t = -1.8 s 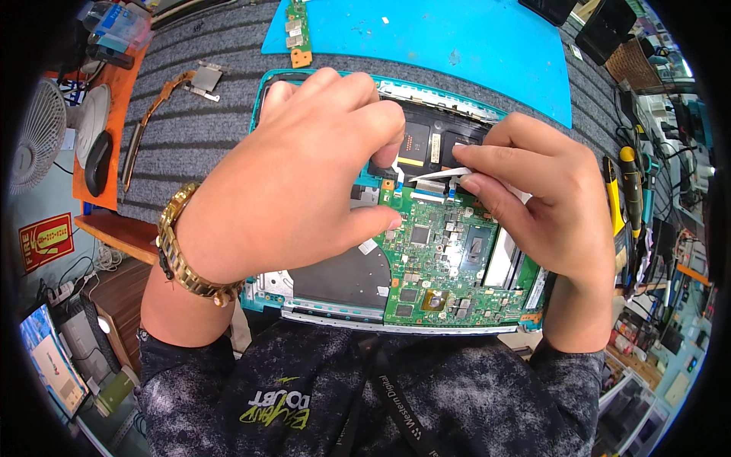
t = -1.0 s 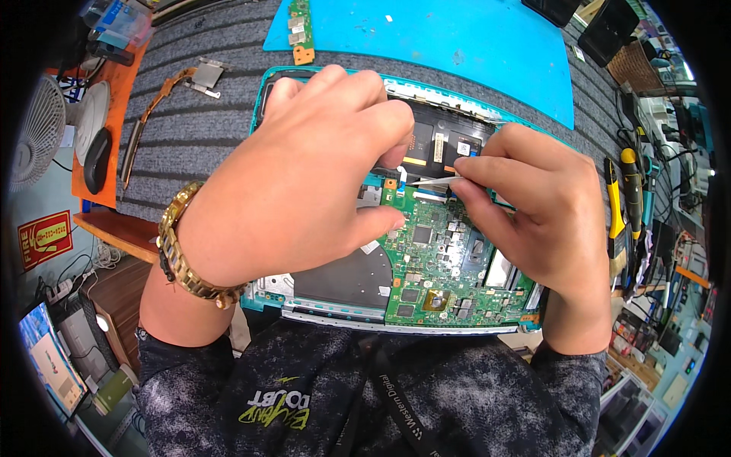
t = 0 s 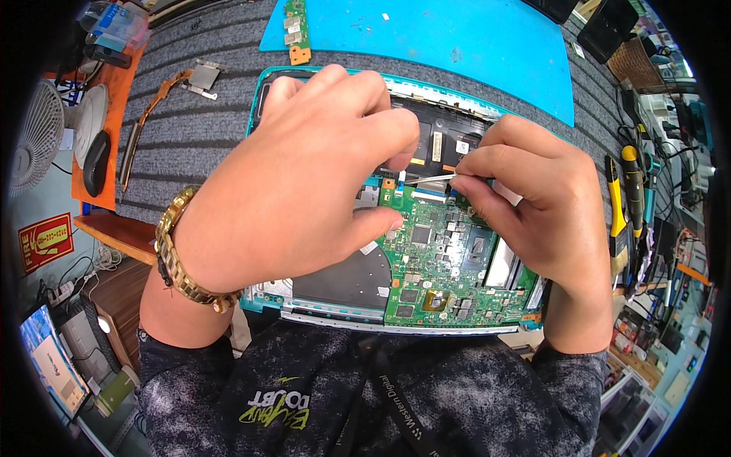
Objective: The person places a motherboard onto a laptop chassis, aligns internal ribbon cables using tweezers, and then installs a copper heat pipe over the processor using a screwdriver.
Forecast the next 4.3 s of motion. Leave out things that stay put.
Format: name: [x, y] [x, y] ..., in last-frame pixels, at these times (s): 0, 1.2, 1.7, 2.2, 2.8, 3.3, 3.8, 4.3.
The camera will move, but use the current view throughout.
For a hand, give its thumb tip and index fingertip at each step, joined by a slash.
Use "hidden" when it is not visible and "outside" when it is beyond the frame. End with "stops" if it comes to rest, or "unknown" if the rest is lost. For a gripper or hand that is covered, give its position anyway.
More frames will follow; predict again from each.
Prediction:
metal tweezers: [435, 178] [435, 180] [436, 181] [434, 200] [437, 259] [440, 255] [498, 247] hidden
left hand: [371, 212]/[384, 172] [370, 214]/[389, 176] [373, 217]/[391, 188] [370, 217]/[391, 187] [374, 217]/[393, 186] [373, 219]/[393, 186] [368, 216]/[388, 188] [412, 183]/[406, 155]
right hand: [469, 184]/[474, 169] [469, 185]/[471, 169] [471, 188]/[472, 172] [469, 214]/[450, 181] [463, 237]/[405, 206] [460, 231]/[408, 203] [497, 208]/[453, 169] [611, 77]/[601, 67]

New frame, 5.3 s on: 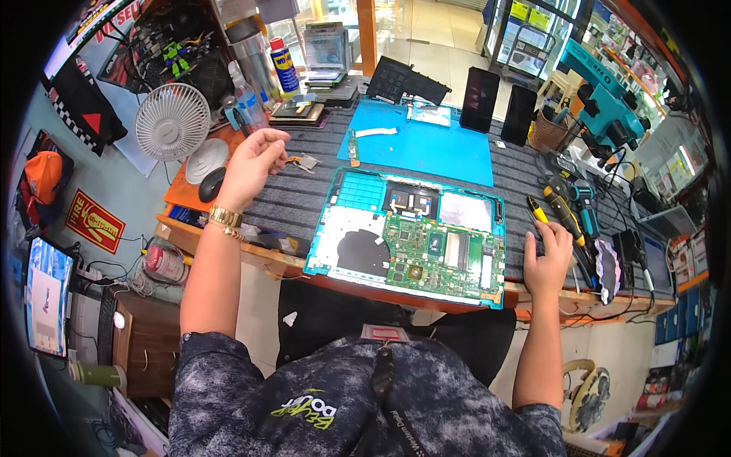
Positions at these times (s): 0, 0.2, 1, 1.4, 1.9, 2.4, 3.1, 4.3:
copper heat pipe: [292, 159] [292, 159] [292, 159] [292, 159] [274, 165] [265, 163] [373, 249] [405, 261]
left hand: [280, 140]/[288, 142] [306, 138]/[307, 140] [348, 118]/[339, 111] [311, 124]/[303, 120] [265, 181]/[258, 177] [260, 179]/[260, 179] [354, 267]/[351, 258] [378, 276]/[380, 266]

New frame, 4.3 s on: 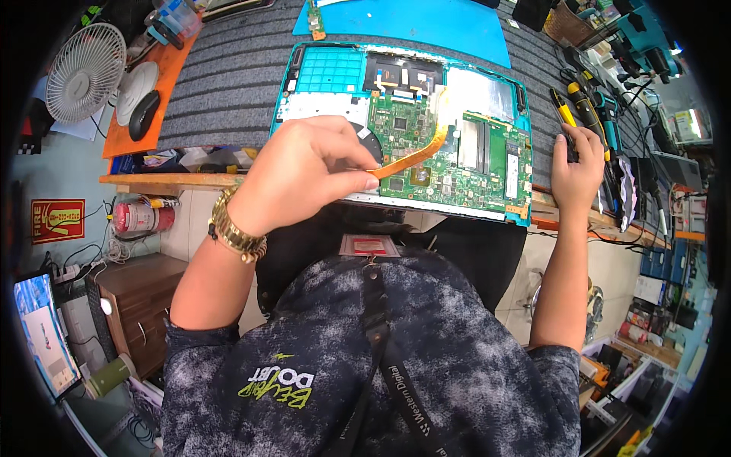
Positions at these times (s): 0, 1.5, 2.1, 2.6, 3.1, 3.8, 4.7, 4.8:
copper heat pipe: [405, 162] [420, 154] [422, 168] [421, 172] [419, 175] [415, 180] stops
left hand: [367, 184]/[367, 169] [377, 180]/[376, 163] [377, 184]/[377, 171] [375, 187]/[375, 175] [375, 191]/[376, 180] stops
right hand: [560, 137]/[565, 126] [562, 135]/[567, 125] [562, 135]/[566, 125] [562, 135]/[565, 125] [527, 138]/[534, 104] [473, 162]/[465, 105] [462, 162]/[456, 116] [463, 162]/[456, 118]

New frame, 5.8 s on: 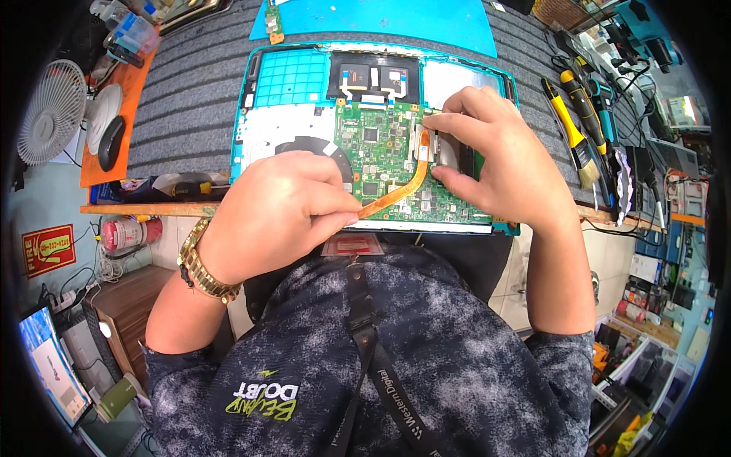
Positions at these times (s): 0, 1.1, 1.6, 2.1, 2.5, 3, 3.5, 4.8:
yellow and black electric screwdriver: [584, 109] [584, 109] [584, 109] [584, 109] [584, 109] [584, 109] [577, 101] [638, 101]
left hand: [344, 219]/[353, 208] [347, 221]/[351, 211] [347, 221]/[352, 209] [347, 221]/[351, 210] [348, 221]/[352, 211] [344, 221]/[351, 207] [342, 204]/[340, 181] outside
right hand: [446, 168]/[431, 124] [444, 166]/[412, 121] [443, 165]/[411, 121] [442, 165]/[412, 121] [452, 160]/[422, 115] [533, 122]/[531, 78] [571, 134]/[583, 115] [651, 116]/[624, 91]

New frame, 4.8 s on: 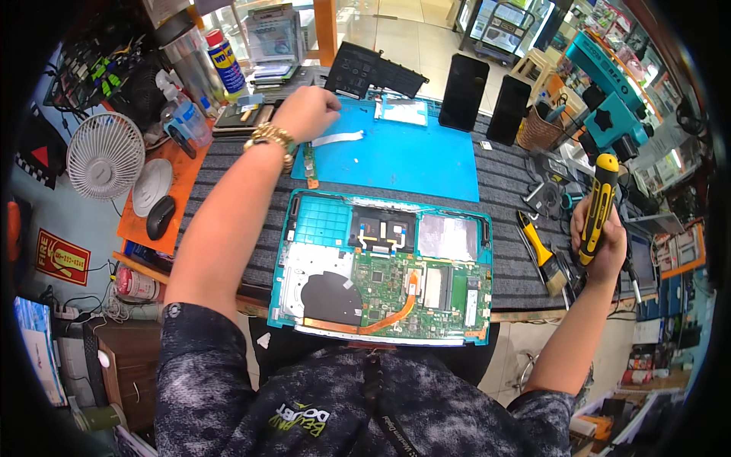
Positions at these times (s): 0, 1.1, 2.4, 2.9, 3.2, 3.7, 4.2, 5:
yellow and black electric screwdriver: [598, 209] [558, 191] [558, 202] [561, 209] [572, 216] [593, 280] [589, 304] [577, 263]
tiny screw: hidden hidden hidden hidden [344, 115] [426, 232] [423, 253] [467, 253]
left hand: [335, 116]/[335, 109] [365, 98]/[367, 100] [380, 118]/[380, 116] [352, 111]/[348, 109] [343, 110]/[338, 114] [409, 222]/[418, 234] [408, 236]/[419, 242] [170, 180]/[151, 184]
right hand: [608, 220]/[587, 203] [576, 181]/[551, 184] [575, 192]/[552, 195] [569, 201]/[551, 208] [581, 195]/[560, 196] [616, 254]/[605, 235] [602, 272]/[618, 248] [583, 236]/[586, 235]

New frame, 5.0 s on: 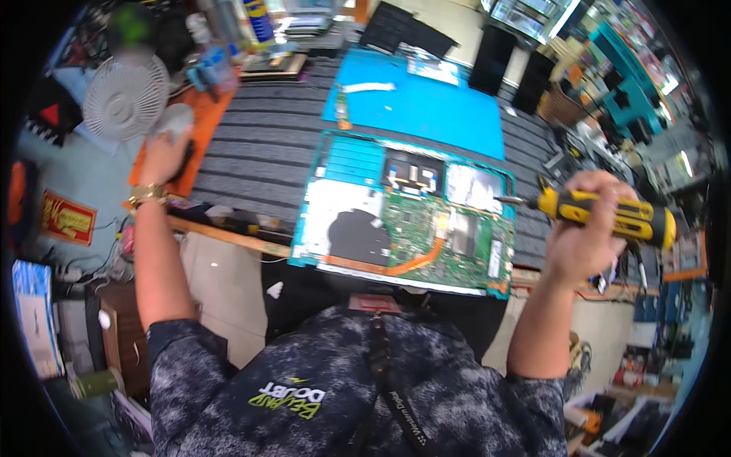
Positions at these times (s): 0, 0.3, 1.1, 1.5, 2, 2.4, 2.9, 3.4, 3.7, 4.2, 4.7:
yellow and black electric screwdriver: [601, 214] [572, 199] [539, 177] [532, 174] [525, 166] [524, 164] [569, 192] [585, 217] [586, 204] [595, 204] [598, 204]
tiny screw: [497, 199] [467, 204] [451, 206] [450, 204] [450, 205] [451, 203] hidden hidden hidden hidden hidden
left hand: [189, 126]/[167, 133] [182, 126]/[158, 133] [366, 279]/[373, 251] [362, 282]/[366, 263] [360, 283]/[363, 267] [361, 283]/[362, 268] [368, 150]/[364, 139] [379, 68]/[377, 65] [391, 66]/[383, 63] [455, 190]/[447, 190] [464, 185]/[462, 191]
right hand: [605, 190]/[608, 192] [556, 172]/[572, 172] [504, 157]/[520, 159] [491, 157]/[509, 160] [474, 160]/[493, 152] [473, 161]/[494, 149] [547, 172]/[566, 160] [575, 205]/[588, 190] [591, 185]/[587, 176] [633, 187]/[605, 170] [641, 189]/[610, 170]

